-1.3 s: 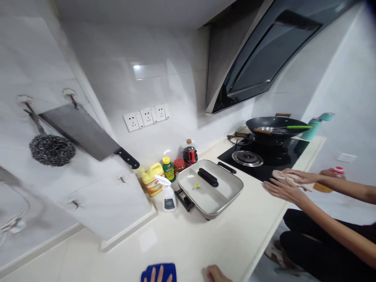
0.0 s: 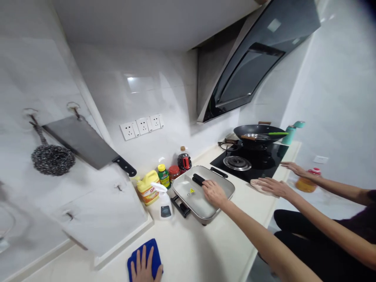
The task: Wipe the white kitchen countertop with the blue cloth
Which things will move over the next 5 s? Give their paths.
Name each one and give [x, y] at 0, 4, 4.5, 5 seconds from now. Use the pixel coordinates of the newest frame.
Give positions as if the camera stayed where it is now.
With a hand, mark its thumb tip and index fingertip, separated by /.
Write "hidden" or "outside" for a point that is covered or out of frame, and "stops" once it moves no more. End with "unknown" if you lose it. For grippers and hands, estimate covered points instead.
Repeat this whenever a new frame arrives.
blue cloth: [145, 262] [147, 244] [145, 251] [145, 251]
left hand: [157, 267]/[151, 250] [153, 252]/[147, 239] outside unknown
right hand: [203, 190]/[203, 190] [186, 232]/[179, 228] [174, 277]/[165, 273] [182, 222]/[177, 218]

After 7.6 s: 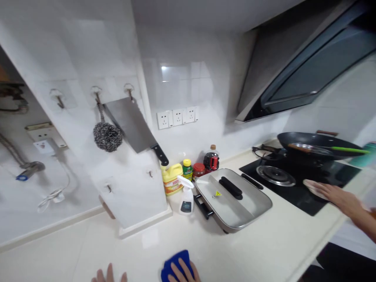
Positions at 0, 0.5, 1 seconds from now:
blue cloth: [177, 269] [240, 275] [213, 270]
right hand: outside/[167, 279] outside/[230, 263] outside/[199, 255]

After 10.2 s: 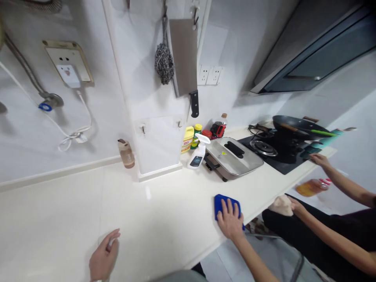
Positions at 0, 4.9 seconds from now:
blue cloth: [228, 211] [142, 229]
left hand: [115, 240]/[116, 231] [153, 248]/[155, 220]
right hand: [221, 213]/[224, 201] [183, 236]/[178, 229]

